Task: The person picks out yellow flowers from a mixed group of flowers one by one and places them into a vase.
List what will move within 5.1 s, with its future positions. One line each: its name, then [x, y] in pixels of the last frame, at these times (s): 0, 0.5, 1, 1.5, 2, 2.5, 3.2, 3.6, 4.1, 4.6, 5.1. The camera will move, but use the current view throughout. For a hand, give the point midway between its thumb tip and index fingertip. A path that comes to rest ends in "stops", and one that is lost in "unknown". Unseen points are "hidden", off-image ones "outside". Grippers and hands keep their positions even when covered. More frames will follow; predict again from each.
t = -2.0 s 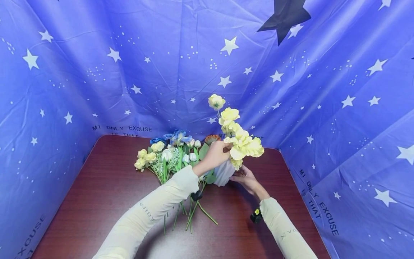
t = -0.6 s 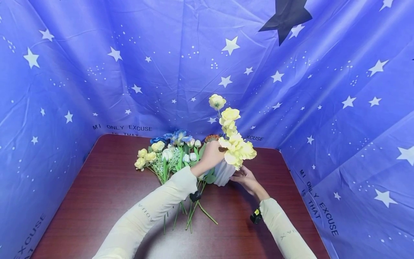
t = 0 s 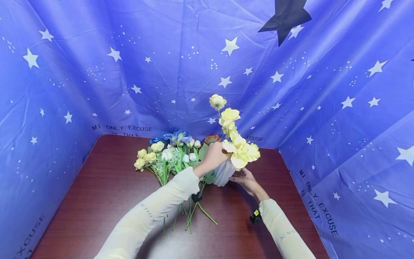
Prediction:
left hand: [239, 152] [233, 155] [230, 152] [227, 156] [221, 155] [221, 150] [209, 143] [195, 139] [179, 139] [168, 148] [162, 162]

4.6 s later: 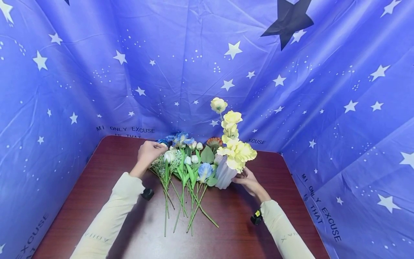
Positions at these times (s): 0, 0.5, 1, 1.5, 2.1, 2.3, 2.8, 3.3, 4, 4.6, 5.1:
yellow two-bloom flower stem: [156, 156] [156, 156] [156, 156] [156, 156] [156, 156] [156, 156] [156, 156] [155, 155] [161, 149] [164, 142] [172, 138]
left hand: [170, 149] [165, 164] [164, 173] [165, 179] [166, 181] [167, 180] [167, 180] [164, 181] [164, 175] [167, 166] [173, 161]

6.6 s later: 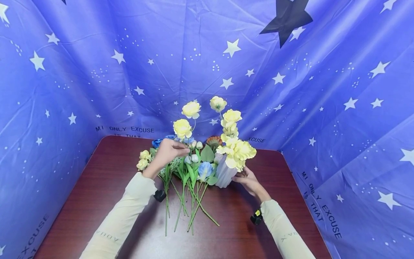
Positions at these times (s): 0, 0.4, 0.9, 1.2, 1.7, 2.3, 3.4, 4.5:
yellow two-bloom flower stem: [189, 128] [191, 126] [193, 123] [193, 123] [192, 122] [196, 124] [200, 123] [204, 123]
left hand: [194, 150] [200, 148] [206, 142] [209, 139] [212, 136] [215, 137] [219, 137] [221, 138]

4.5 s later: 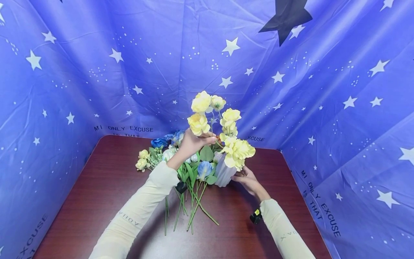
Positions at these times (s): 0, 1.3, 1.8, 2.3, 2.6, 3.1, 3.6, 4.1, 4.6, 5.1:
yellow two-bloom flower stem: [203, 122] [210, 123] [216, 120] [218, 125] [217, 125] [218, 123] [217, 121] [217, 122] [219, 126] [220, 128]
left hand: [221, 137] [224, 140] [226, 142] [230, 145] [229, 146] [229, 142] [227, 136] [228, 137] [230, 141] [228, 147]

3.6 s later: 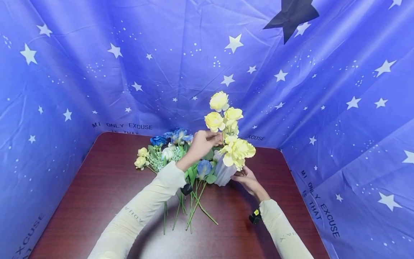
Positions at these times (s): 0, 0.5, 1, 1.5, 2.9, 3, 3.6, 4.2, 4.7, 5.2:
yellow two-bloom flower stem: [218, 120] [219, 121] [221, 125] [222, 128] [225, 134] [225, 134] [224, 132] [224, 133] [226, 135] [229, 138]
left hand: [228, 136] [229, 137] [231, 141] [229, 147] [227, 149] [227, 148] [227, 140] [226, 142] [227, 143] [227, 146]

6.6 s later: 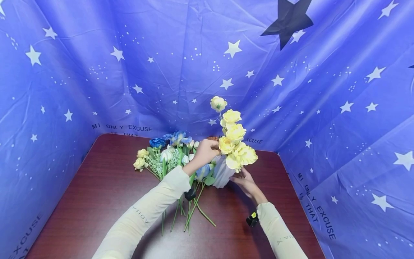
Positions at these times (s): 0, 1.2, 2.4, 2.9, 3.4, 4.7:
left hand: [226, 153] [195, 139] [153, 170] [154, 174] [155, 173] [158, 174]

